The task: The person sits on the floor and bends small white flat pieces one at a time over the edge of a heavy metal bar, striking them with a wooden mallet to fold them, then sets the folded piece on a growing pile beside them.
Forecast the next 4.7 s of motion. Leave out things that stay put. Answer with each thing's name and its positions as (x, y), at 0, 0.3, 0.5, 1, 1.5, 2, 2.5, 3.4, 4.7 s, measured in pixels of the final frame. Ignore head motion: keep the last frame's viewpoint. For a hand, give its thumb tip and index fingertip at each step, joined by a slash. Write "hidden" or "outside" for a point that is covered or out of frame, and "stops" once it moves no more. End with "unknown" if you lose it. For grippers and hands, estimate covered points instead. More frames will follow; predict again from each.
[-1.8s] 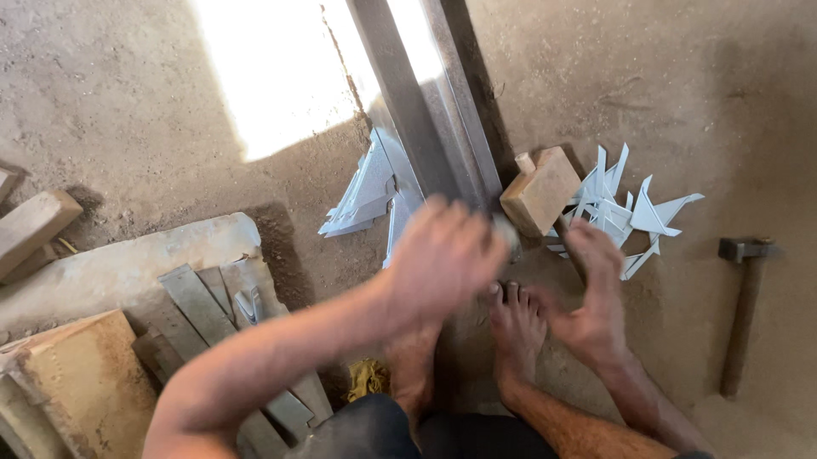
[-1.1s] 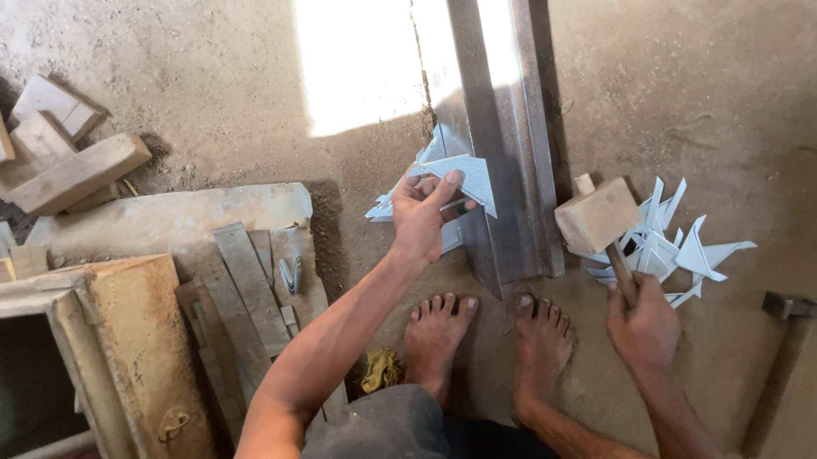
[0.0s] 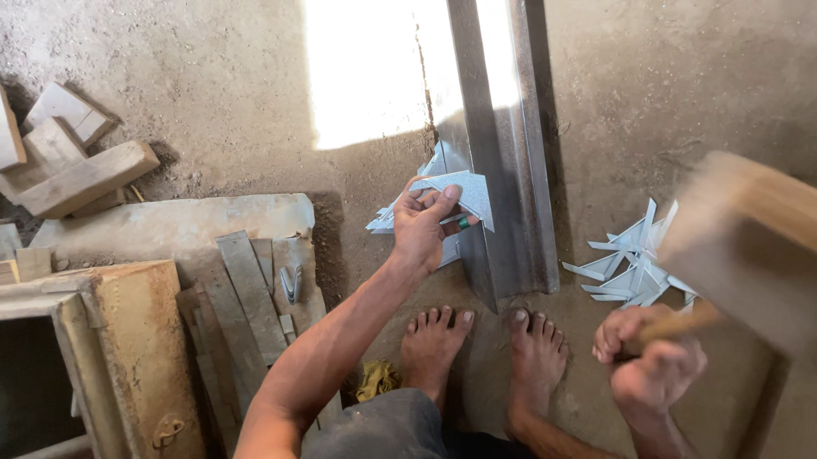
wooden mallet: (747, 252) (631, 183) (713, 289) (637, 174) (535, 187) (671, 205) (637, 167) (589, 205) (542, 235)
small white triangular piece: (465, 193) (464, 192) (466, 192) (465, 191) (466, 189) (468, 193) (549, 187) (535, 195) hidden
left hand: (454, 188)/(447, 184) (455, 189)/(449, 188) (454, 187)/(452, 187) (454, 186)/(449, 184) (473, 192)/(453, 176) (474, 192)/(455, 175) (524, 211)/(537, 187) (510, 228)/(515, 209) (424, 206)/(415, 180)
right hand: (663, 337)/(621, 327) (597, 291)/(572, 306) (604, 318)/(574, 316) (605, 272)/(572, 301) (571, 287)/(554, 305) (574, 277)/(545, 298) (621, 268)/(598, 268) (596, 295)/(588, 309) (547, 317)/(547, 334)

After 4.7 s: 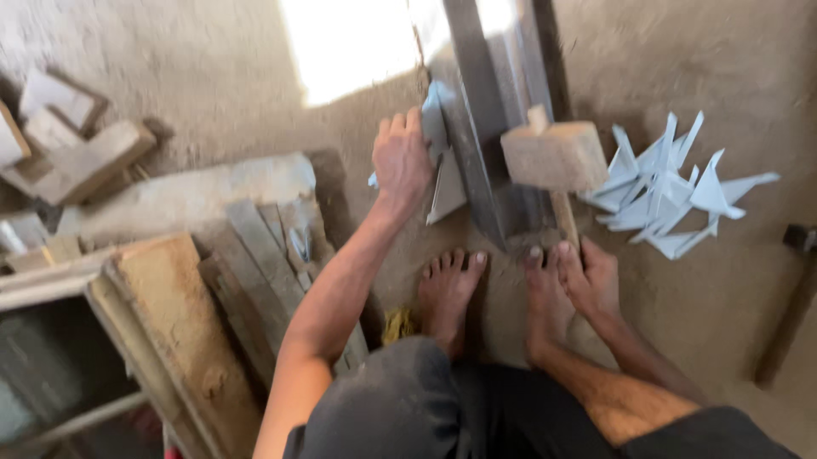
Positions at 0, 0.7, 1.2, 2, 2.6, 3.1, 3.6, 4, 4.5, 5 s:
wooden mallet: (554, 159) (588, 145) (567, 124) (663, 121) (705, 218) (616, 99) (732, 123) (661, 138) (590, 132) (665, 155)
small white triangular piece: (430, 128) (472, 159) (468, 159) (473, 161) (475, 160) (476, 151) (476, 150) (524, 139) (523, 129) (529, 133)
left hand: (429, 146)/(416, 119) (465, 161)/(470, 136) (464, 160)/(469, 140) (467, 161)/(472, 142) (466, 161)/(467, 147) (472, 160)/(462, 152) (472, 149)/(458, 154) (507, 175)/(498, 165) (511, 108)/(502, 95) (507, 105)/(504, 103)
right hand: (564, 245)/(565, 262) (578, 238)/(575, 246) (581, 228)/(575, 237) (630, 250)/(615, 253) (624, 251)/(599, 247) (599, 212)/(579, 237) (614, 213)/(576, 235) (614, 227)/(601, 233) (608, 241)/(596, 249) (605, 245)/(594, 253)

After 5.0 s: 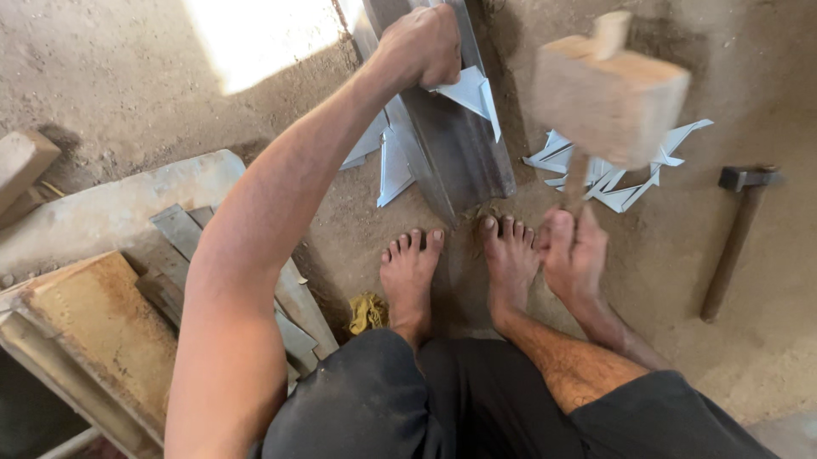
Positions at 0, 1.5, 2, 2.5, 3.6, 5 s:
wooden mallet: (606, 105) (552, 88) (521, 157) (656, 83) (587, 61) (538, 53)
small white triangular piece: (471, 94) (391, 110) (397, 111) (397, 109) stops
left hand: (444, 65)/(441, 63) (365, 104)/(381, 112) (372, 106)/(383, 111) (373, 99)/(385, 107) (379, 100)/(382, 102) (407, 107)/(379, 89)
right hand: (555, 206)/(547, 215) (560, 202)/(565, 199) (523, 222)/(526, 212) (599, 207)/(567, 217) (552, 171)/(532, 195) (531, 170)/(517, 201)

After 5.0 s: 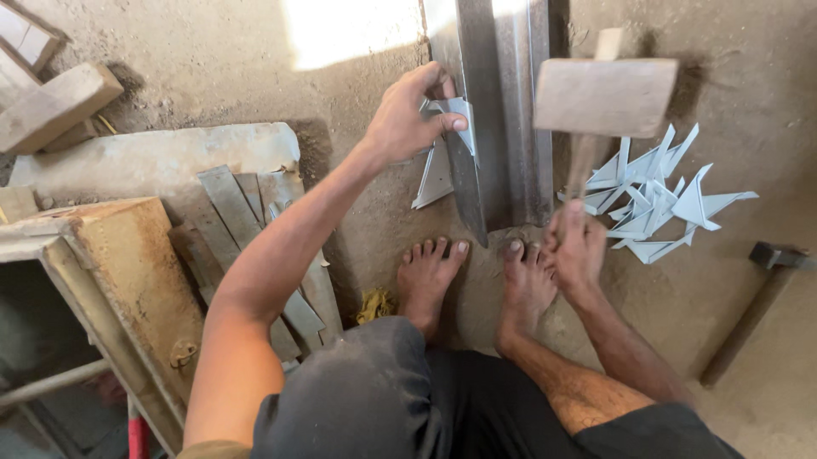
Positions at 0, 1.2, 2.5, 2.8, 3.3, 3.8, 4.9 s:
wooden mallet: (604, 101) (601, 125) (570, 151) (555, 134) (583, 117) (735, 248) (739, 119)
small white triangular piece: (460, 122) (535, 129) hidden hidden hidden hidden hidden
small white triangular piece: hidden hidden (455, 151) (459, 149) (458, 147) (460, 149) (466, 137)
left hand: (468, 127)/(446, 104) (504, 170)/(515, 140) (449, 151)/(448, 133) (460, 152)/(457, 129) (459, 149)/(461, 129) (461, 150)/(460, 129) (464, 145)/(448, 136)
right hand: (570, 210)/(549, 236) (589, 225)/(589, 220) (558, 247)/(561, 234) (558, 228)/(552, 227) (560, 218)/(560, 224) (659, 312)/(625, 283) (652, 231)/(603, 231)

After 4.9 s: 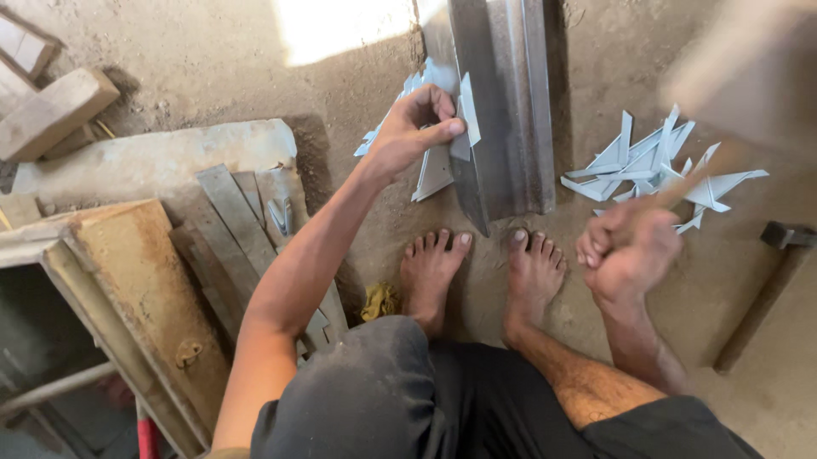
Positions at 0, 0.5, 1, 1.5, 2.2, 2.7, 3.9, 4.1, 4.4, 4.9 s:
wooden mallet: (753, 83) (573, 93) (703, 91) (643, 114) (613, 120) (596, 132) (614, 108) (729, 127) (624, 81) (789, 186)
small white triangular piece: (465, 121) (464, 123) (532, 101) (527, 100) (531, 101) (512, 233) (453, 102) (455, 101) stops
left hand: (463, 129)/(447, 121) (468, 122)/(450, 128) (516, 65)/(517, 48) (507, 66)/(504, 50) (519, 67)/(518, 52) (512, 219)/(502, 206) (437, 96)/(428, 92) (441, 93)/(431, 91) stops
right hand: (663, 209)/(612, 212) (551, 194)/(542, 222) (645, 212)/(633, 206) (606, 217)/(596, 223) (595, 215)/(610, 213) (546, 232)/(543, 219) (586, 204)/(578, 218) (648, 247)/(609, 230) (593, 208)/(570, 212) (635, 203)/(586, 213)

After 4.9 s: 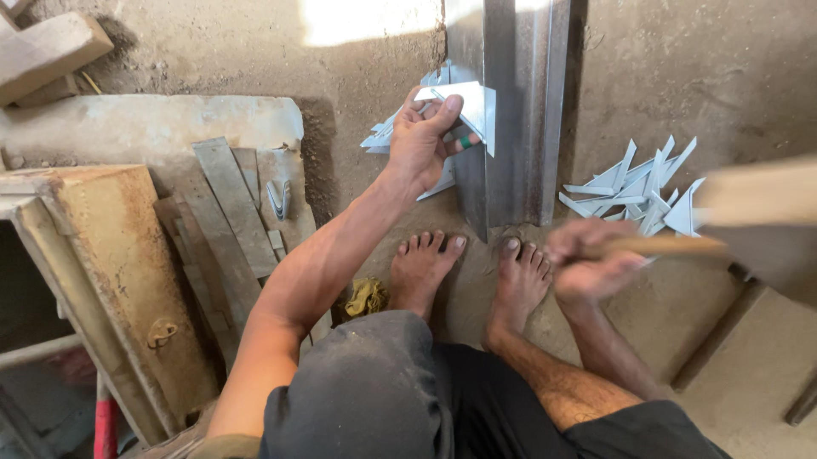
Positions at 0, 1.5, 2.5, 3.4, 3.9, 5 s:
wooden mallet: (766, 229) (622, 137) (669, 153) (543, 153) (580, 140) (727, 307)
small white triangular piece: (470, 106) (493, 96) (542, 118) hidden hidden hidden
small white triangular piece: hidden hidden hidden (419, 107) (466, 139) (468, 137)
left hand: (454, 102)/(448, 95) (497, 104)/(484, 78) (508, 155)/(518, 129) (417, 127)/(406, 100) (465, 137)/(466, 117) (465, 135)/(467, 117)
right hand: (626, 228)/(577, 233) (580, 218)/(550, 230) (606, 222)/(594, 226) (544, 234)/(547, 251) (560, 233)/(551, 231) (620, 294)/(603, 269)

